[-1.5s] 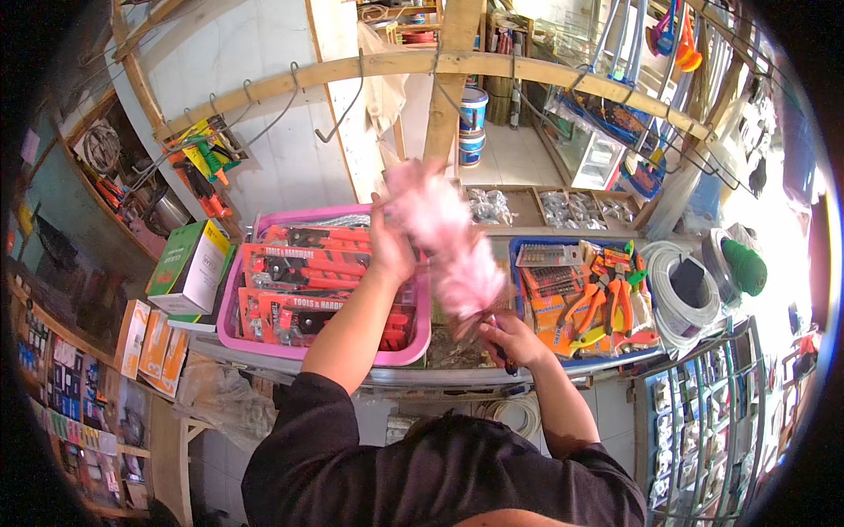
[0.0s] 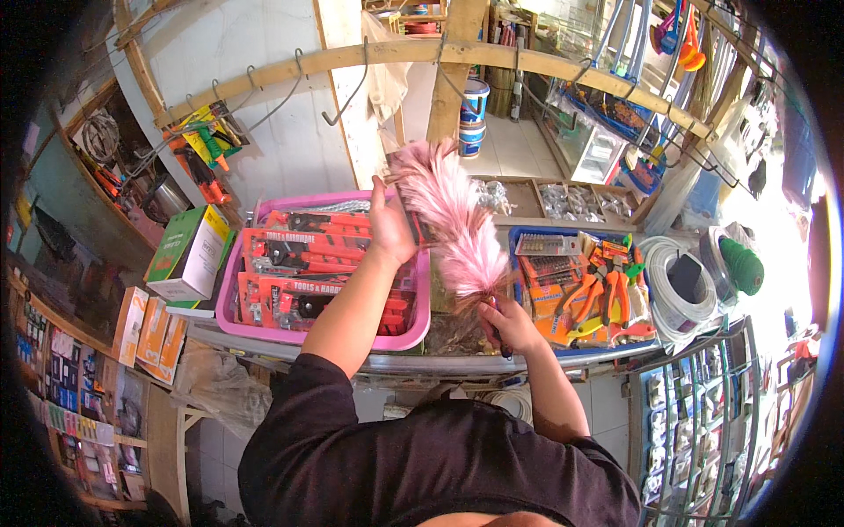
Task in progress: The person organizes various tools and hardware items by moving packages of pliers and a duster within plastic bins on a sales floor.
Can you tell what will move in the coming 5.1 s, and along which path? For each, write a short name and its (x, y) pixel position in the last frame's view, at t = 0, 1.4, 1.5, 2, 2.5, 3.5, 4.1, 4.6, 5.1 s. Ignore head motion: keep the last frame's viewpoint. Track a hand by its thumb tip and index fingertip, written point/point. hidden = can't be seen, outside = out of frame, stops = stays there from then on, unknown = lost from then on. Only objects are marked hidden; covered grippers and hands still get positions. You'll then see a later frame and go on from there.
pink feather duster: (456, 231) (466, 230) (492, 216) (485, 220) (516, 213) (454, 235) (485, 218) (471, 203) (455, 220)
carded brass nozzle pack: (407, 211) (401, 189) (431, 193) (428, 196) (420, 195) hidden (424, 206) (411, 194) (395, 208)
left hand: (375, 174)/(422, 169) (368, 172)/(419, 155) (394, 175)/(436, 168) (387, 176)/(428, 169) (395, 173)/(428, 167) (377, 170)/(418, 163) (392, 168)/(429, 159) (380, 168)/(417, 157) (367, 172)/(413, 158)
right hand: (482, 303)/(482, 313) (491, 310)/(496, 320) (495, 307)/(498, 317) (490, 308)/(493, 316) (505, 289)/(503, 298) (488, 313)/(494, 315) (488, 308)/(490, 311) (482, 289)/(484, 290) (469, 300)/(472, 304)

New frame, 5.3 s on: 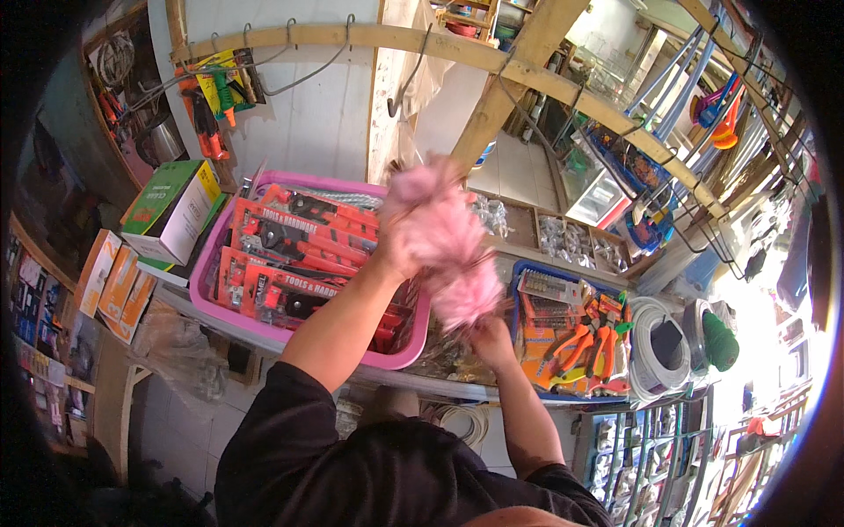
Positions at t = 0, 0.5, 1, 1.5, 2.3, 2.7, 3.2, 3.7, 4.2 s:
pink feather duster: (446, 248) (443, 250) (434, 254) (434, 254) (436, 248) (451, 241) (461, 238) (452, 241) (444, 245)
carded brass nozzle pack: (424, 217) (435, 209) (446, 201) (445, 205) (431, 219) (425, 226) (426, 222) (420, 216) (421, 229)
left hand: (397, 170)/(447, 165) (389, 174)/(452, 171) (398, 179)/(454, 176) (397, 178)/(462, 189) (405, 180)/(459, 183) (400, 178)/(438, 170) (403, 176)/(440, 163) (402, 180)/(442, 174) (403, 182)/(447, 176)

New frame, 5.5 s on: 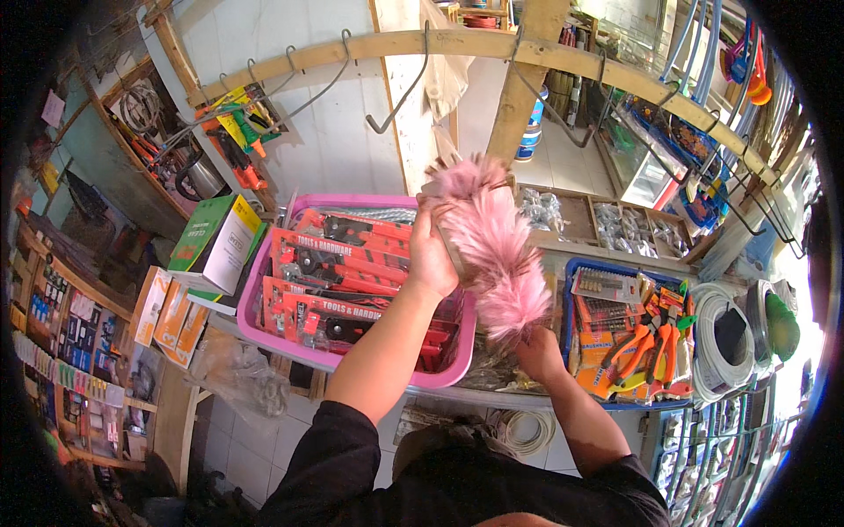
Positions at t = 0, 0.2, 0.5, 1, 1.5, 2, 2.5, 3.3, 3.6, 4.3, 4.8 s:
pink feather duster: (493, 250) (494, 252) (489, 253) (488, 251) (490, 251) (482, 251) (484, 253) (489, 249) (473, 257) (477, 255) (480, 252)
left hand: (428, 200)/(460, 187) (418, 200)/(458, 185) (428, 202)/(462, 188) (428, 197)/(465, 179) (426, 196)/(468, 185) (406, 199)/(444, 179) (420, 197)/(461, 186) (424, 200)/(464, 186) (422, 197)/(469, 191) (422, 194)/(467, 184) (430, 202)/(473, 190)

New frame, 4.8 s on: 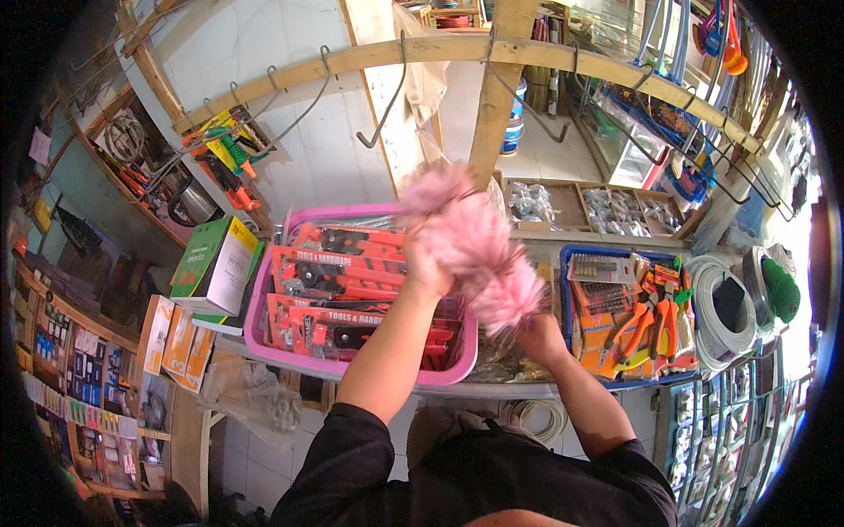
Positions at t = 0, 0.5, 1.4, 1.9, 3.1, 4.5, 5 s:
pink feather duster: (477, 248) (503, 251) (530, 416) (507, 392) (494, 355) (608, 337) (592, 338)
carded brass nozzle pack: hidden hidden (475, 328) (437, 316) (407, 324) (500, 389) (492, 394)
left hand: (424, 205)/(465, 189) (435, 214)/(469, 207) (439, 287)/(508, 299) (396, 291)/(472, 301) (404, 304)/(454, 300) (235, 484)/(227, 443) (243, 484)/(237, 447)
right hand: (519, 322)/(521, 324) (515, 342)/(516, 342) (490, 477)/(495, 472) (498, 461)/(502, 460) (489, 438)/(498, 445) (515, 414)/(521, 417) (509, 415)/(513, 422)

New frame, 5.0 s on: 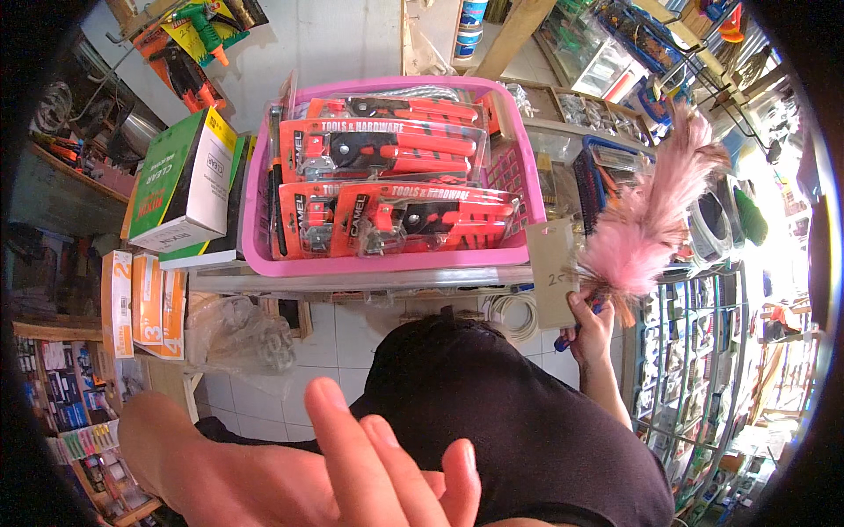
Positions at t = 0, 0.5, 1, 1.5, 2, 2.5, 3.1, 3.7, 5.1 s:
pink feather duster: (646, 213) (652, 214) (661, 226) (612, 213) (497, 295) (507, 280) (530, 250) (539, 214) (534, 221)
carded brass nozzle pack: (554, 273) (557, 269) (550, 266) (521, 257) (526, 236) hidden hidden (565, 157) (563, 148)
left hand: (424, 484)/(403, 431) (435, 459)/(423, 413) (482, 244)/(510, 216) (514, 202)/(538, 192) (468, 199)/(509, 171) (480, 194)/(517, 171) (532, 148)/(572, 141) (564, 117)/(601, 135) (532, 105)/(574, 117)
right hand: (575, 292)/(578, 299) (574, 293)/(580, 292) (571, 295)/(572, 290) (543, 307)/(545, 304) (535, 371)/(539, 369) (537, 361)/(540, 363) (550, 336)/(549, 337) (552, 297)/(549, 295) (561, 292)/(560, 289)

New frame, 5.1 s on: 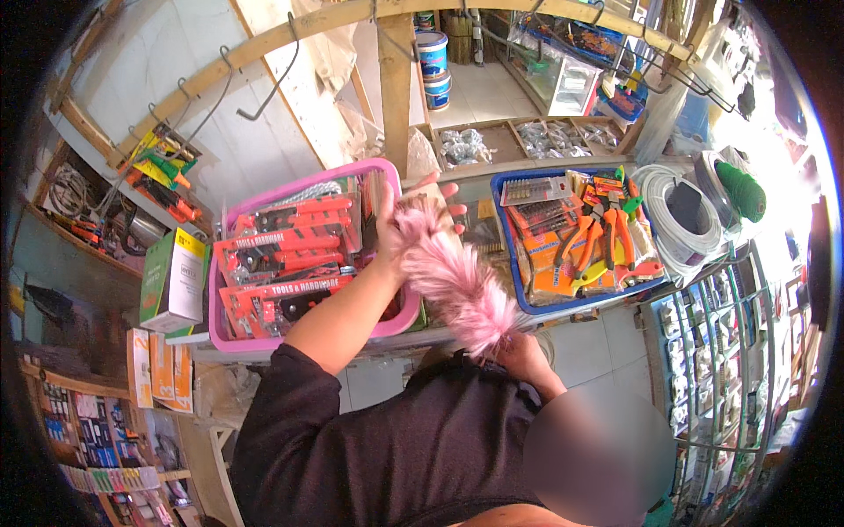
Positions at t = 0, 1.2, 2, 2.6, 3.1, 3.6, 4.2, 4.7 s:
pink feather duster: (455, 279) (447, 260) (459, 286) (469, 276) (461, 249) (462, 247) (441, 290) (444, 290)
carded brass nozzle pack: (429, 211) hidden (415, 216) (412, 214) (409, 215) (414, 220) (406, 208) (408, 207)
left hand: (382, 182)/(437, 174) (416, 199)/(442, 185) (373, 179)/(421, 169) (365, 178)/(414, 164) (382, 172)/(435, 166) (388, 179)/(442, 171) (365, 173)/(409, 160) (364, 175)/(409, 160)
right hand: (493, 345)/(497, 341) (481, 340)/(485, 338) (499, 357)/(497, 351) (493, 359)/(491, 349) (483, 333)/(486, 330) (480, 332)/(485, 330) (490, 357)/(486, 348) (484, 361)/(481, 350)

